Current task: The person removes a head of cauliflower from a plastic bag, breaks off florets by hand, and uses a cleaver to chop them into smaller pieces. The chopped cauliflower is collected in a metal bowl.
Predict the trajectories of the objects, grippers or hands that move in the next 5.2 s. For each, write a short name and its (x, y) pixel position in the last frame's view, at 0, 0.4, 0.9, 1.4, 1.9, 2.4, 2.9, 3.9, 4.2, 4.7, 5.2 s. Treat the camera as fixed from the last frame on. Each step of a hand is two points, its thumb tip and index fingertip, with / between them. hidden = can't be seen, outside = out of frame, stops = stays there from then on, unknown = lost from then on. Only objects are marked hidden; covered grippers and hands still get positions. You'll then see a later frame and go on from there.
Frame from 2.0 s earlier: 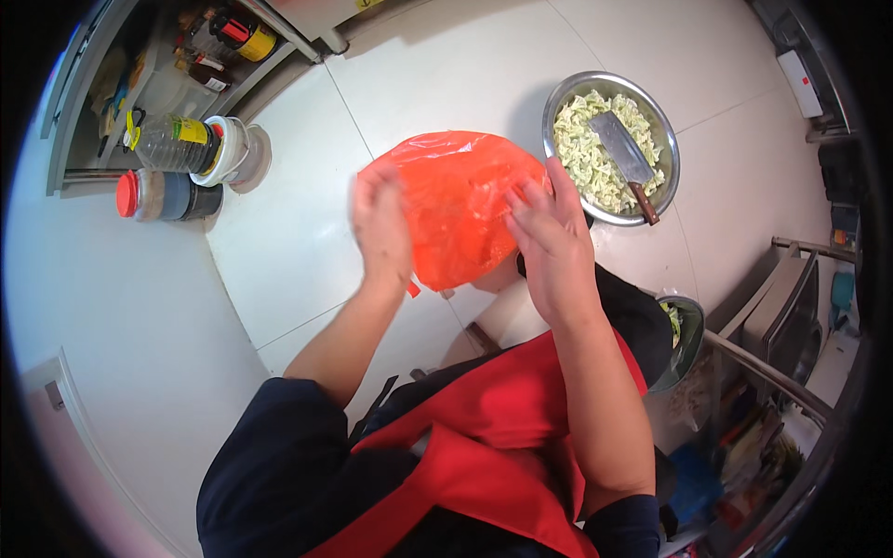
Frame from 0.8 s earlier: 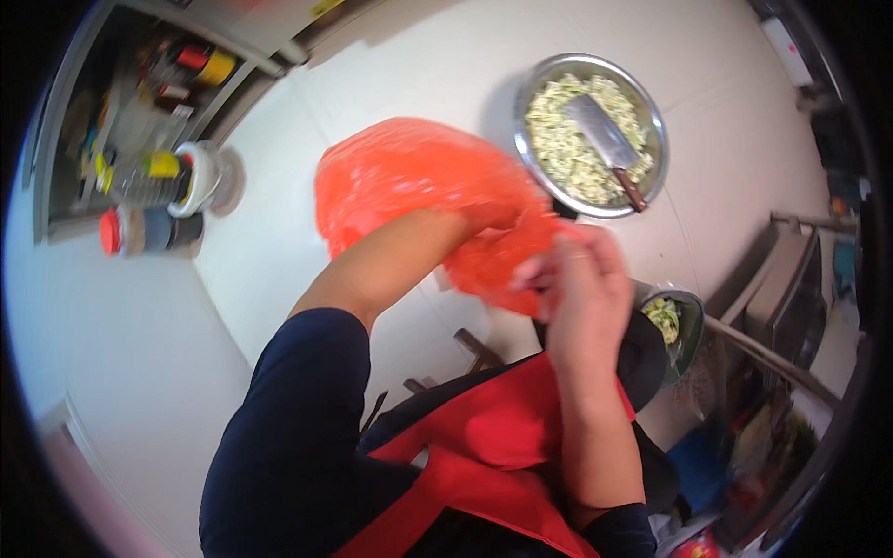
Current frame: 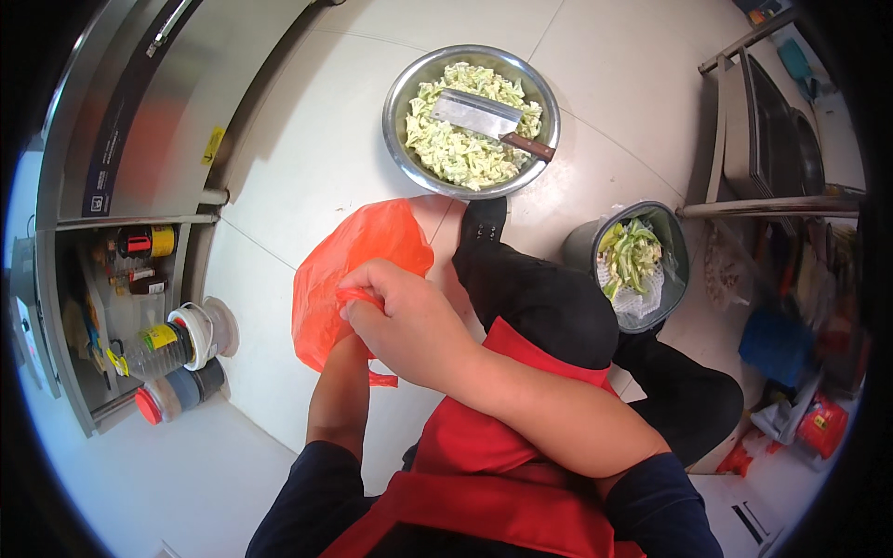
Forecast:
red plastic bag: (356, 268) (381, 261) (382, 315) (417, 323) stops
head of cauliflower: hidden hidden (363, 390) (416, 419) (701, 303) (689, 299) (675, 295) (678, 287) (684, 295) (678, 298) (686, 303)
white foam net sleeve: hidden hidden (363, 396) (414, 439) (698, 299) (697, 287) (677, 297) (669, 290) (677, 300) (672, 304) (687, 297)
left hand: (383, 262)/(387, 254) (372, 261)/(380, 255) (325, 413)/(328, 370) (338, 445)/(267, 391) (666, 289)/(685, 231) (671, 279)/(675, 248) (667, 228)/(680, 210) (654, 218)/(656, 179) (670, 271)/(688, 253) (666, 255)/(658, 243) (685, 281)/(668, 243)
right hand: (354, 304)/(351, 292) (353, 305)/(347, 275) (387, 224)/(388, 219) (613, 337)/(452, 318) (722, 324)/(726, 291) (697, 312)/(715, 288) (703, 319)/(704, 296) (705, 314)/(702, 298) (705, 316)/(708, 303) (701, 320)/(704, 305) (691, 324)/(717, 306)

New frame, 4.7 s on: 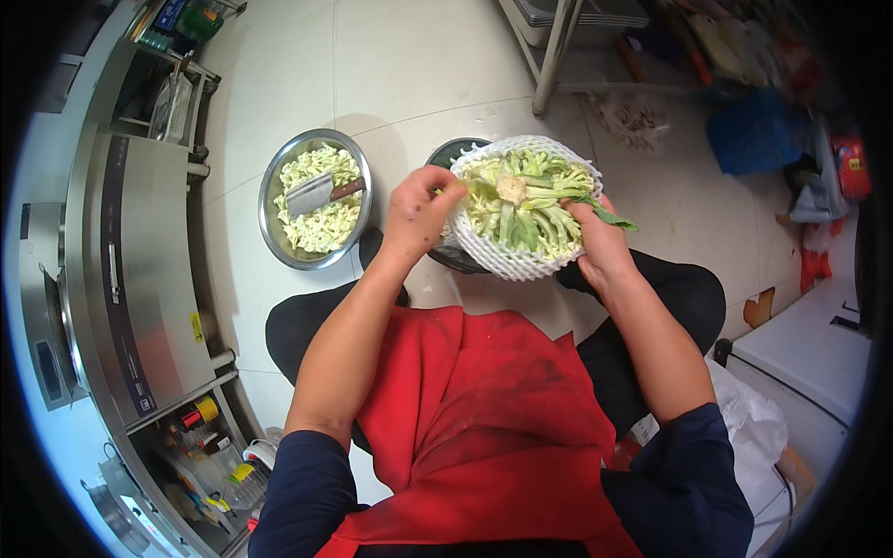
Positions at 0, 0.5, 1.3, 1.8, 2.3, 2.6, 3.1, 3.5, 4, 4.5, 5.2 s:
head of cauliflower: (525, 204) (529, 202) (494, 203) (486, 217) (487, 239) (493, 236) (432, 193) (318, 128) (311, 134) (290, 207) (445, 176)
white foam net sleeve: (522, 213) (535, 195) (453, 185) (461, 197) (472, 215) (495, 221) (513, 223) (491, 203) (463, 238) (494, 196) (426, 204)
left hand: (458, 187)/(449, 184) (491, 191)/(469, 171) (507, 219)/(497, 182) (491, 240)/(496, 215) (485, 266)/(495, 244) (475, 270)/(487, 247) (397, 202)/(395, 164) (266, 162)/(283, 132) (242, 166)/(261, 132) (250, 243)/(255, 213) (441, 183)/(425, 171)
right hand: (566, 201)/(567, 183) (557, 215)/(581, 172) (513, 167)/(535, 137) (543, 162)/(543, 150) (528, 170)/(520, 170) (520, 179)/(507, 182) (522, 185)/(512, 193) (533, 193)/(552, 177) (480, 221)/(463, 200) (484, 236)/(483, 216) (548, 192)/(535, 172)

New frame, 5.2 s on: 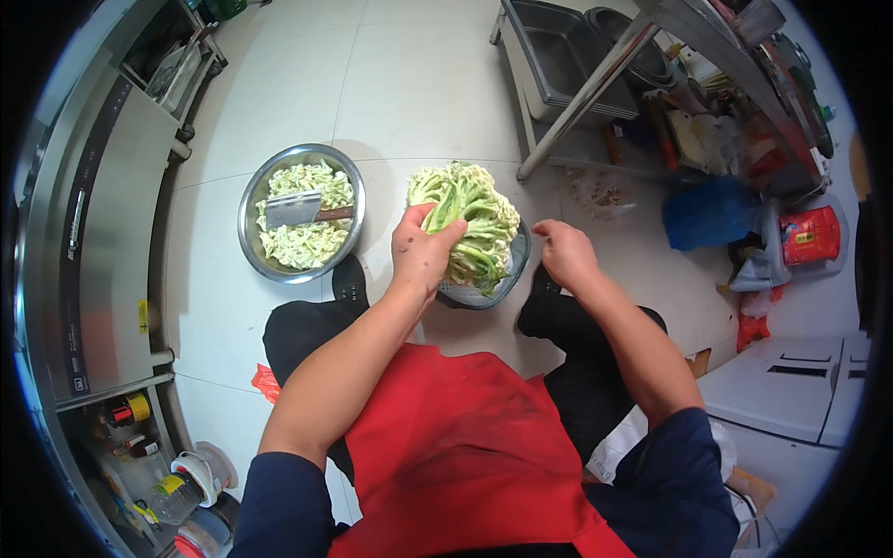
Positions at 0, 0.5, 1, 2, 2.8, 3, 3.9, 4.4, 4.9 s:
head of cauliflower: (465, 216) (491, 223) (509, 212) (538, 209) stops
left hand: (464, 222)/(445, 209) (502, 251)/(489, 237) (515, 242)/(508, 229) (505, 247)/(504, 221) (494, 242)/(498, 219) (498, 249)/(494, 231) (517, 254)/(484, 238) (495, 245)/(494, 233) (525, 257)/(500, 261)
right hand: (538, 247)/(529, 229) (525, 234)/(505, 251) (524, 238)/(505, 241) (546, 232)/(528, 234) stops

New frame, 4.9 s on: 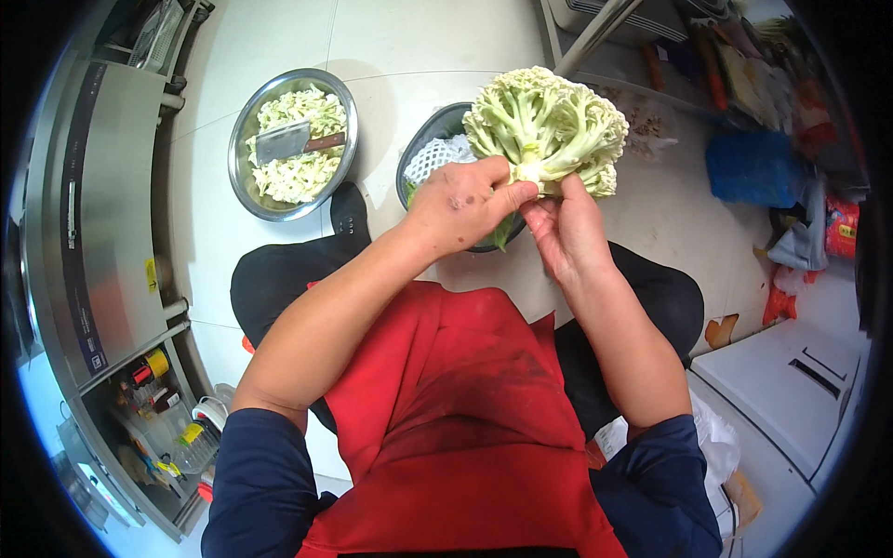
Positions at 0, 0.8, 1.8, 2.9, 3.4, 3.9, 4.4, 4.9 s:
head of cauliflower: (546, 131) (569, 115) (545, 124) (534, 132) (514, 143) (475, 113) (473, 103) (506, 128)
left hand: (530, 196)/(500, 197) (510, 178)/(499, 140) (538, 180)/(522, 211) (478, 158)/(481, 185) (496, 159)/(487, 179) (430, 140)/(446, 144) (427, 135)/(452, 136) (474, 168)/(490, 171)
right hand: (558, 164)/(540, 155) (581, 155)/(555, 145) (560, 165)/(537, 164) (549, 154)/(535, 169) (517, 172)/(531, 173) (510, 216)/(512, 202) (503, 172)/(486, 165) (547, 148)/(494, 142)

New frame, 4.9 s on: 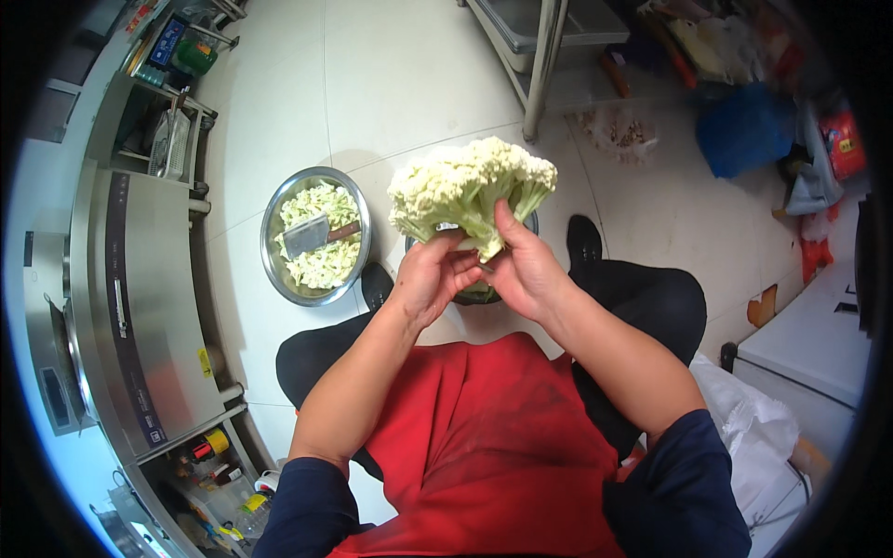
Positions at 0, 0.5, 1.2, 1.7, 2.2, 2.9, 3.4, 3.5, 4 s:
head of cauliflower: (472, 191) (485, 178) (436, 191) (322, 198) (312, 214) (314, 223) (318, 228) stops
cleaver with wooden handle: (313, 236) (313, 236) (315, 235) (258, 251) (291, 262) (301, 274) (306, 264) (310, 266) (300, 275)
left hand: (454, 232)/(471, 231) (434, 371)/(442, 350) (349, 228)/(343, 247) (290, 263)/(291, 264) (317, 306)/(309, 300) (329, 317)/(331, 318) (328, 313)/(325, 310) (333, 313)/(331, 312) (326, 319)/(330, 321)
right hand: (505, 199)/(466, 205) (529, 184)/(496, 188) (462, 188)/(442, 194) (331, 196)/(335, 203) (314, 220)/(325, 214) (318, 223)/(328, 222) (320, 227)/(330, 227) stops

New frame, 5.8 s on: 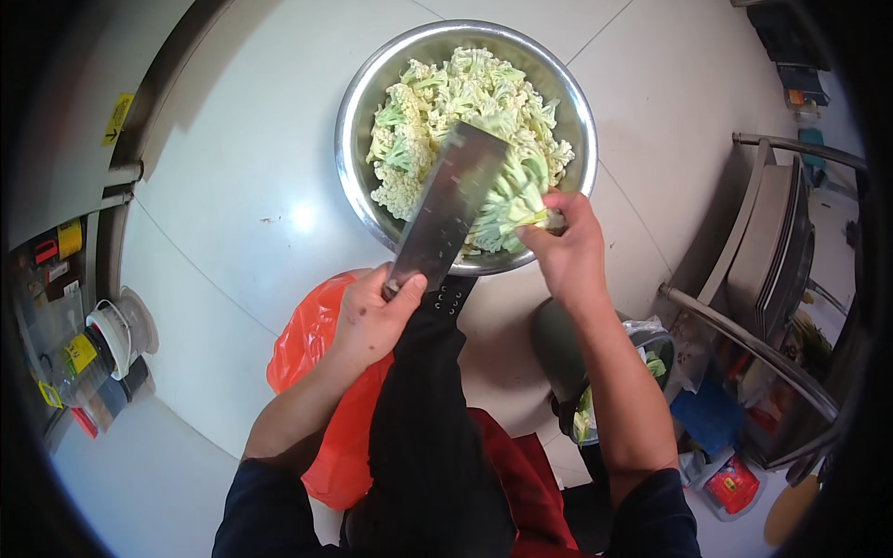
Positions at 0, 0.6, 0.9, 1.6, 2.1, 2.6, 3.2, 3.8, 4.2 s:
head of cauliflower: (513, 202) (511, 197) (517, 199) (524, 197) (530, 186) (541, 188) (526, 210) (519, 225) (540, 233)
cleaver with wooden handle: (449, 206) (489, 232) (480, 227) (457, 199) (474, 196) (458, 201) (490, 211) (486, 210) (477, 209)
left hand: (416, 280)/(413, 286) (436, 294)/(422, 300) (436, 295)/(424, 303) (434, 272)/(429, 275) (430, 283)/(418, 290) (413, 279)/(405, 282) (423, 289)/(410, 295) (434, 280)/(420, 288) (439, 282)/(429, 286)
right hand: (523, 230)/(543, 206) (529, 229)/(549, 205) (533, 226)/(549, 202) (535, 221)/(550, 200) (553, 210)/(557, 194) (554, 213)/(559, 183) (536, 236)/(554, 197) (534, 255)/(539, 222) (546, 253)/(566, 216)

